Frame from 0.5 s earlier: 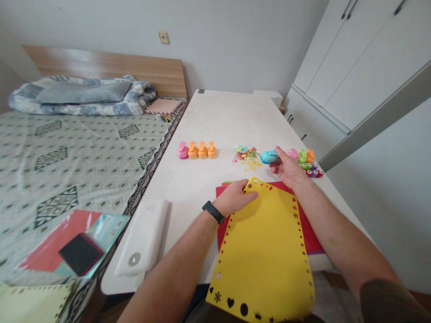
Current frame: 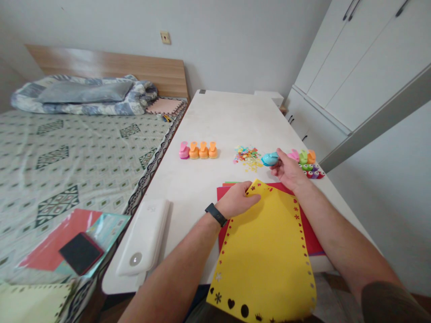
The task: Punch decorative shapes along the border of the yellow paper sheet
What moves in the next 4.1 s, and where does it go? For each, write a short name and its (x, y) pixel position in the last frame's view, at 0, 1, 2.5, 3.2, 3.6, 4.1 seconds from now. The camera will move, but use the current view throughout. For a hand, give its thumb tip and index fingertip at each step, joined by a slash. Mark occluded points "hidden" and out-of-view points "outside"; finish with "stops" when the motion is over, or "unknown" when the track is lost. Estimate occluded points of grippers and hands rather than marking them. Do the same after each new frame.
blue craft punch: (270, 159) (278, 157) (284, 158) stops
right hand: (276, 148)/(275, 157) (284, 148)/(275, 159) (287, 152)/(279, 160) (286, 153)/(283, 161) (286, 152)/(282, 160) (288, 150)/(278, 160)

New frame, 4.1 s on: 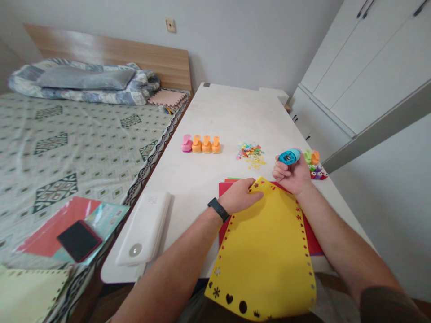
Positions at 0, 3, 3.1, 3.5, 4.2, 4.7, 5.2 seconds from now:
yellow paper sheet: (264, 249) hidden (261, 256) (265, 249) (279, 255) (281, 254) (276, 247)
blue craft punch: (290, 157) (180, 157) stops
right hand: (294, 148)/(283, 158) (176, 160)/(186, 153) (180, 155)/(188, 149) (276, 137)/(278, 134) (291, 168)/(290, 165) (286, 169)/(277, 169) (294, 164)/(287, 165)

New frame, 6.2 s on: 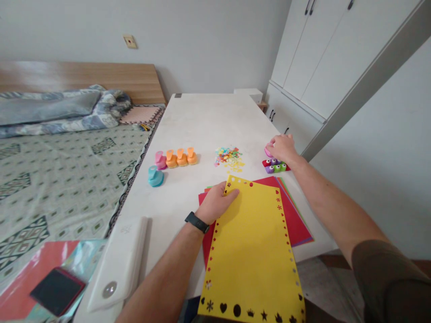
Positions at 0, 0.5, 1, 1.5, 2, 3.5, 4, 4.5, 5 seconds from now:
yellow paper sheet: (252, 245) (251, 242) (251, 240) (251, 238) (251, 238) stops
pink craft punch: (269, 150) (259, 163) (258, 168) (260, 168) (259, 168) (257, 177) stops
left hand: (242, 191)/(242, 192) (240, 188)/(240, 188) (237, 187)/(238, 185) stops
right hand: (267, 145)/(271, 145) (262, 157)/(267, 159) (260, 163)/(258, 162) (261, 163)/(258, 165) (261, 163)/(258, 163) (257, 173)/(256, 175) stops

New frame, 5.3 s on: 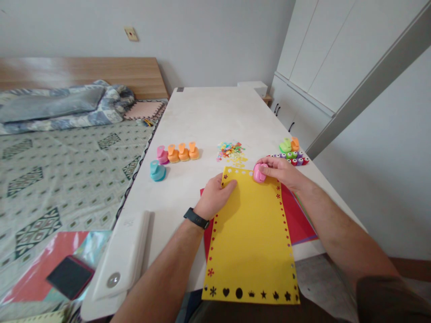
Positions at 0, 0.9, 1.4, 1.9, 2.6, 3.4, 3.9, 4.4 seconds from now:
yellow paper sheet: (251, 231) (252, 232) (252, 232) (252, 233) (252, 241) (251, 249) (250, 250) (250, 254)
pink craft punch: (259, 172) (260, 174) (259, 168) (265, 159) (261, 167) (258, 160) (226, 156) (175, 169)
right hand: (258, 168)/(257, 170) (257, 168)/(257, 167) (260, 162)/(259, 162) (269, 152)/(266, 153) (261, 162)/(259, 162) (257, 151)/(257, 155) (220, 148)/(228, 150) (164, 164)/(172, 169)

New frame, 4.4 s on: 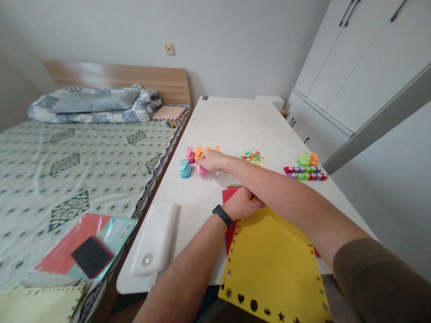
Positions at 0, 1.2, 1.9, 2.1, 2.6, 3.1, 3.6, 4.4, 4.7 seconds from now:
yellow paper sheet: (273, 256) (269, 254) (274, 250) (275, 251) (275, 249) (273, 237) (274, 235) (273, 231) (273, 231)
light green craft punch: (304, 160) (304, 160) (304, 160) (304, 160) (295, 145) (292, 166) (294, 172) (292, 177) (291, 178)
left hand: (269, 202)/(274, 195) (267, 199)/(270, 193) (266, 199)/(266, 200) (267, 198)/(268, 199) (268, 195)/(269, 197) (263, 187)/(261, 189) (264, 186)/(262, 183) stops
right hand: (197, 162)/(202, 167) (191, 159)/(201, 163) (298, 152)/(304, 151) (299, 156)/(304, 154) (298, 143)/(301, 144) (295, 165)/(293, 159) (294, 169)/(289, 166) (290, 174)/(285, 172) (289, 175)/(285, 173)

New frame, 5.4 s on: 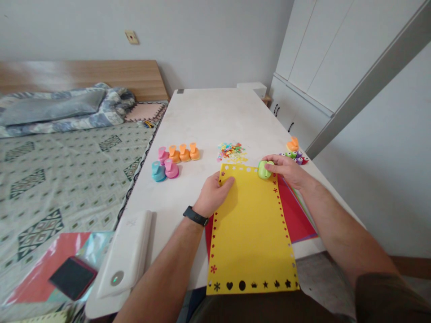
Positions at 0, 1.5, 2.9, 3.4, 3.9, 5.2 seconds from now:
yellow paper sheet: (251, 226) (251, 227) (251, 227) (250, 228) (254, 238) (254, 242)
light green craft punch: (265, 170) (265, 171) (267, 165) (271, 158) (270, 158) (266, 160)
left hand: (236, 178)/(237, 176) (237, 179)/(237, 178) (238, 180)/(238, 178) (237, 180)/(238, 177) (247, 194)/(250, 193) (248, 204)/(251, 201)
right hand: (265, 166)/(262, 163) (263, 168)/(262, 164) (266, 160)/(266, 157) (274, 152)/(273, 151) (272, 152)/(272, 151) (270, 151)/(267, 156)

